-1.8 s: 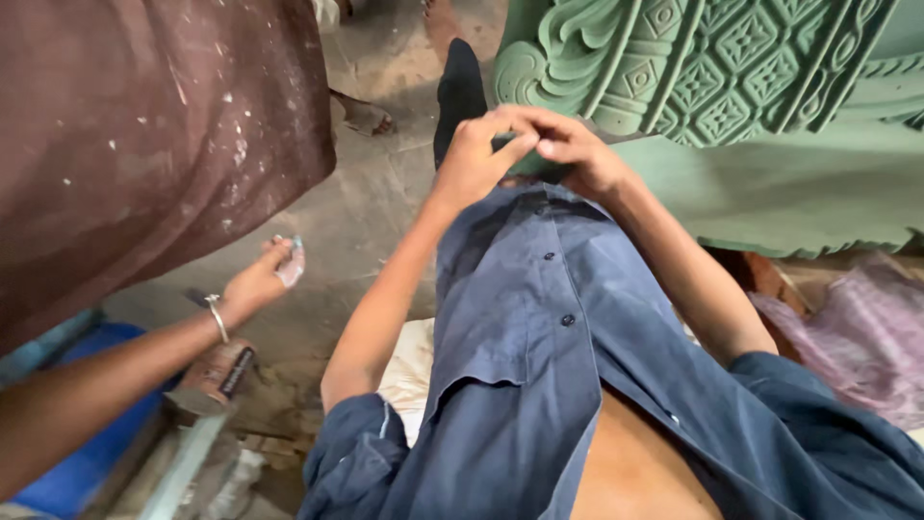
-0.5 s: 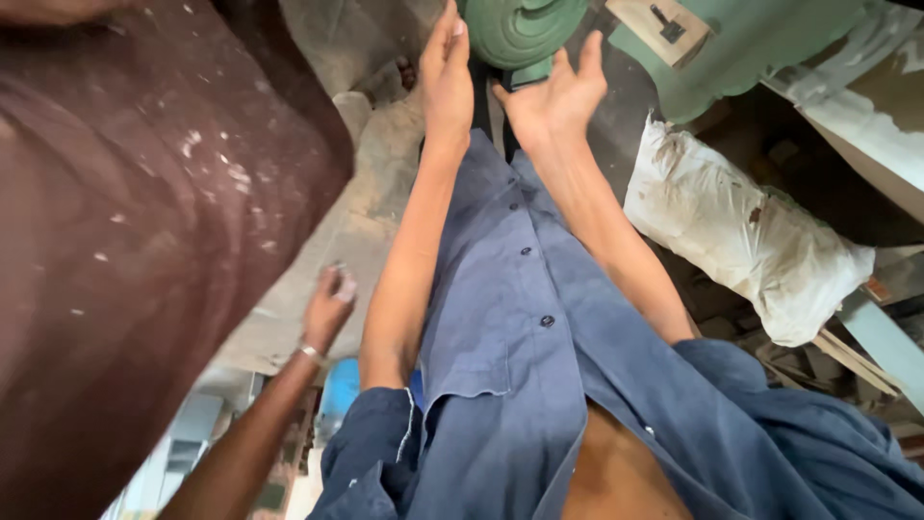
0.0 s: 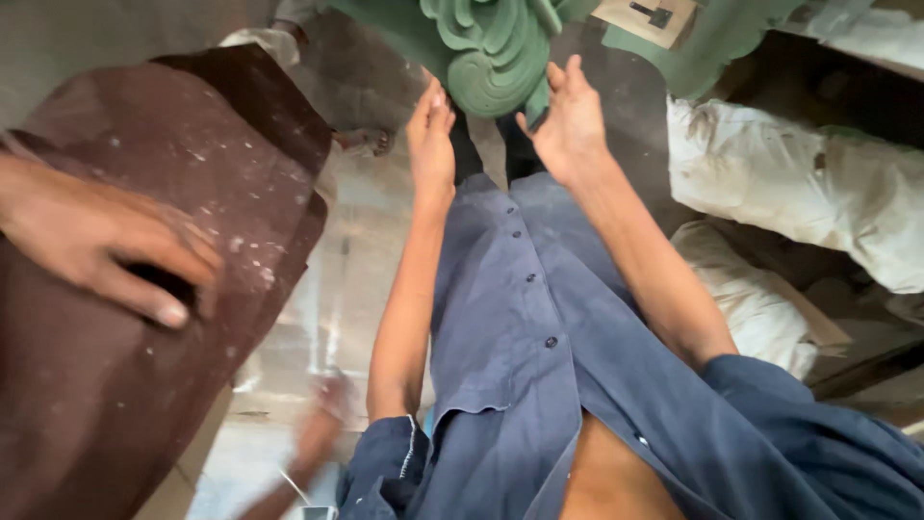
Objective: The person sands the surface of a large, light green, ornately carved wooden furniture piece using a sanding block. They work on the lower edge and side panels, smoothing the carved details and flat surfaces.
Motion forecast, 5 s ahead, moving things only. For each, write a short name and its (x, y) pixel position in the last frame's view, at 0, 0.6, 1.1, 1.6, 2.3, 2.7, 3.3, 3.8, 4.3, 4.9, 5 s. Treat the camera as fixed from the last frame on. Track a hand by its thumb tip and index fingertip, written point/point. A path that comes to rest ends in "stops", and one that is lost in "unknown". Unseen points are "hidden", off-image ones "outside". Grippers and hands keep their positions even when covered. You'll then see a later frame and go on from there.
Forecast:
green sanding block: (537, 101) (556, 66) (550, 57) (547, 63) (518, 114) (542, 92) (565, 40) (555, 46) stops
left hand: (435, 95)/(438, 76) (430, 94)/(435, 81) (436, 93)/(440, 77) (448, 93)/(459, 89) (451, 97)/(463, 92) (455, 91)/(468, 86) (460, 82)/(458, 81) (461, 94)/(466, 84) (460, 92)/(471, 86) (460, 86)/(458, 74) (462, 90)/(454, 78)
right hand: (566, 40)/(519, 43) (528, 83)/(546, 35) (520, 80)/(526, 41) (522, 93)/(545, 56) (507, 92)/(503, 77) (510, 107)/(521, 59) (544, 47)/(528, 38) (545, 71)/(529, 48) (550, 47)/(553, 51) (568, 49)/(565, 40) (565, 42)/(566, 43)

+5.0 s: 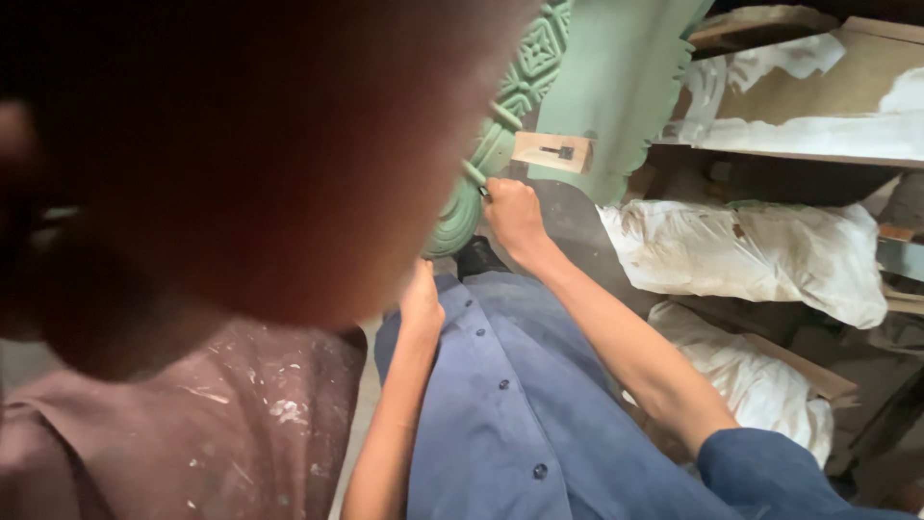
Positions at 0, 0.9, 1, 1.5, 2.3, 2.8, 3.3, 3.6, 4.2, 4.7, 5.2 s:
green sanding block: (485, 191) (491, 191) (492, 187) (490, 196) (504, 197) (502, 187) (503, 176) (504, 177) (499, 181) (511, 156) (511, 146)
left hand: (416, 239)/(408, 231) (415, 241)/(422, 239) (414, 238)/(423, 240) (417, 241)/(425, 237) (413, 239)/(423, 233) (409, 239)/(420, 250) (392, 244)/(401, 241) (395, 206)/(375, 181) (491, 70)/(477, 16) stops
right hand: (490, 188)/(492, 189) (498, 193)/(492, 180) (496, 193)/(491, 187) (493, 205)/(488, 180) (509, 214)/(503, 190) (519, 162)/(504, 157) (537, 148)/(499, 140) (547, 141)/(503, 126) (513, 144)/(490, 134) (483, 171)/(490, 133) (494, 174)/(493, 144)

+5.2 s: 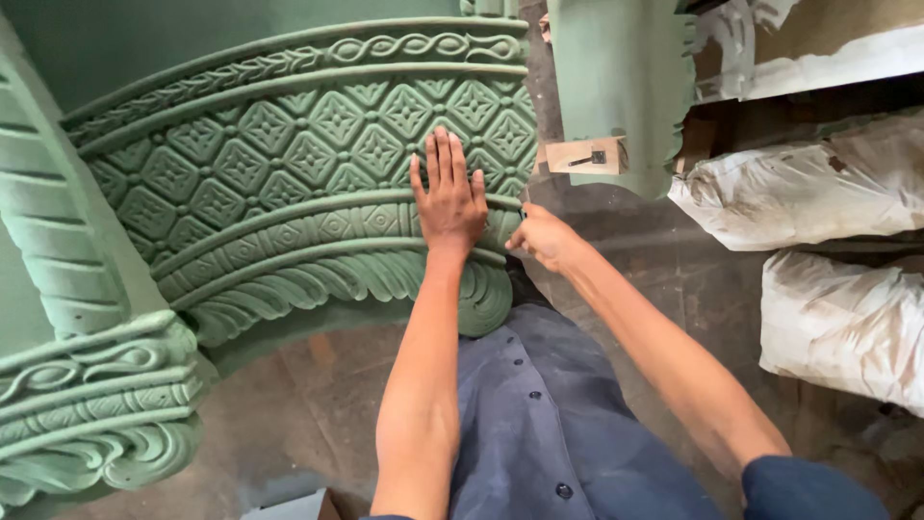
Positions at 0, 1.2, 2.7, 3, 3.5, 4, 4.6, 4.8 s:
green sanding block: (523, 214) (526, 210) (532, 194) (531, 182) (532, 192) stops
right hand: (513, 248)/(507, 214) (519, 235)/(506, 199) (547, 152)/(512, 151) (555, 157)/(522, 156) (540, 170)/(532, 173) (545, 175)/(530, 165) (551, 168)/(530, 162) (559, 155)/(520, 152)

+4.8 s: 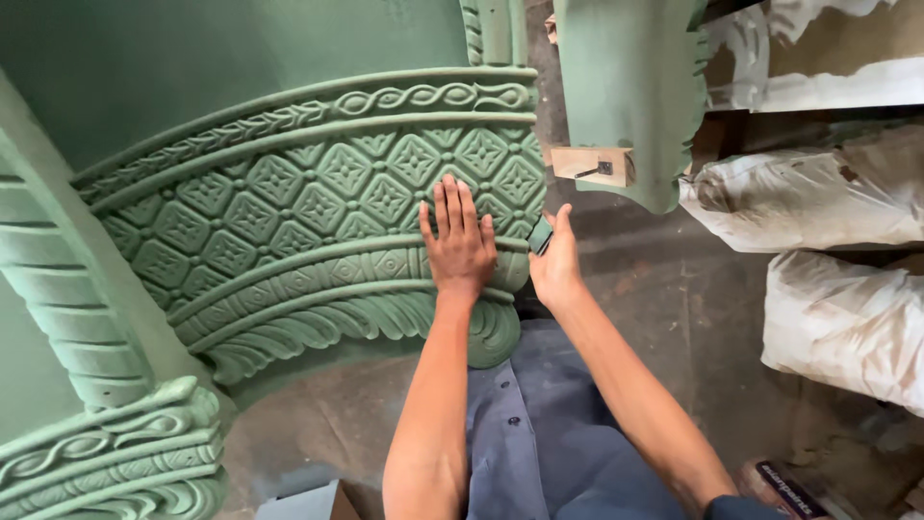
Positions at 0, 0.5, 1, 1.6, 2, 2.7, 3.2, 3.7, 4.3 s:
green sanding block: (541, 235) (541, 212) (541, 227) (548, 194) (552, 170) hidden hidden (555, 169) (611, 116)
left hand: (486, 215)/(460, 182) (487, 219)/(461, 185) (486, 217)/(459, 183) (487, 215)/(462, 181) (484, 218)/(458, 186) (483, 223)/(461, 191) (484, 219)/(462, 186) (483, 216)/(460, 184) (537, 216)/(551, 162)
right hand: (567, 197)/(527, 191) (566, 177)/(534, 157) (560, 186)/(541, 161) (543, 170)/(534, 148) (526, 173)/(515, 153) (530, 183)/(501, 143) (526, 175)/(500, 144) (533, 196)/(509, 156) (626, 111)/(608, 114)

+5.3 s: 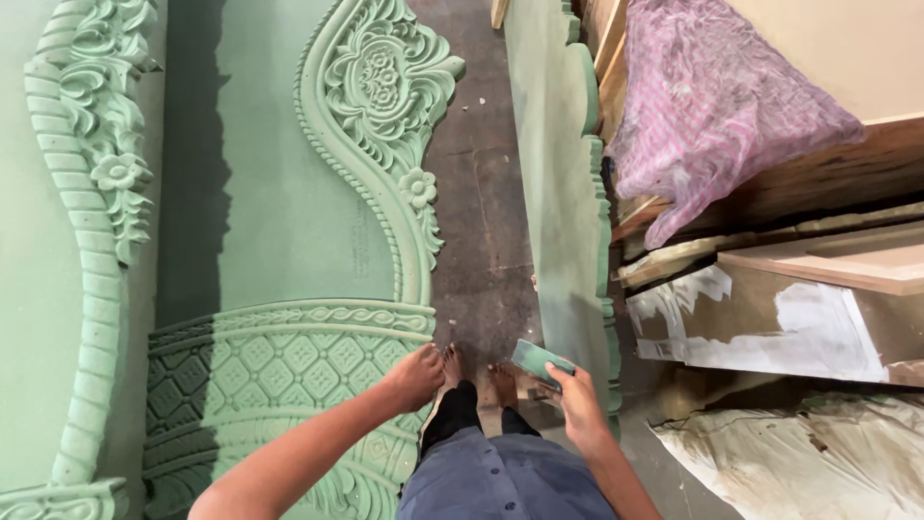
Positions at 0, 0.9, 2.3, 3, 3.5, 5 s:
green sanding block: (541, 363) (544, 373) (441, 405) (427, 434) (428, 435) hidden
left hand: (433, 397)/(435, 374) (430, 410)/(436, 384) (424, 493)/(429, 459) outside/(410, 505) outside outside
right hand: (550, 365)/(545, 358) (556, 376)/(551, 368) (423, 400)/(446, 365) (413, 420)/(444, 391) (418, 434)/(445, 404) outside/(422, 492)

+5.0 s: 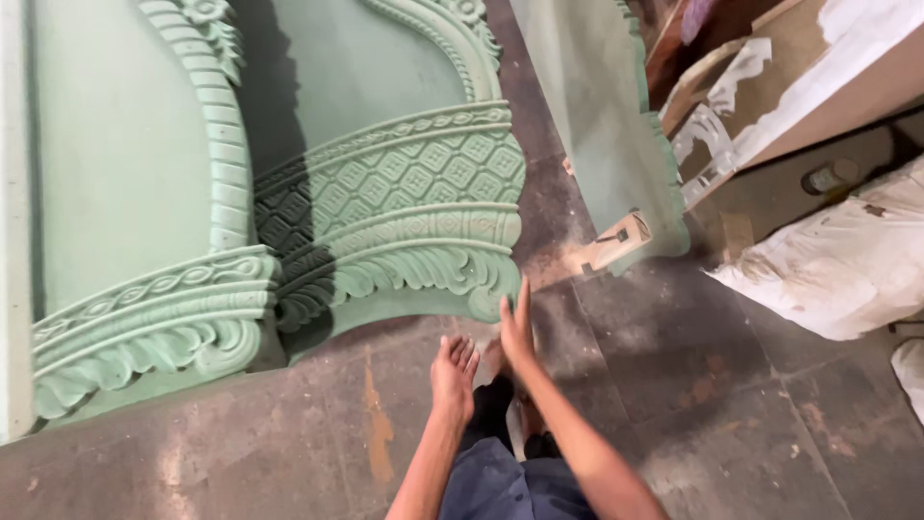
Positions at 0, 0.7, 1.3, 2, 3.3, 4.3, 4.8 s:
green sanding block: hidden (428, 342) (527, 388) (639, 317) (527, 232) (524, 150) (526, 144)
left hand: (442, 341)/(461, 338) (345, 367)/(363, 366) (398, 381)/(401, 350) (526, 308)/(522, 286) (556, 226)/(544, 224) (455, 123)/(431, 120) (455, 125)/(432, 122)
right hand: (502, 301)/(524, 280) (406, 331)/(413, 314) (524, 386)/(541, 382) (637, 320)/(637, 307) (530, 234)/(514, 234) (526, 149)/(516, 149) (525, 143)/(528, 146)

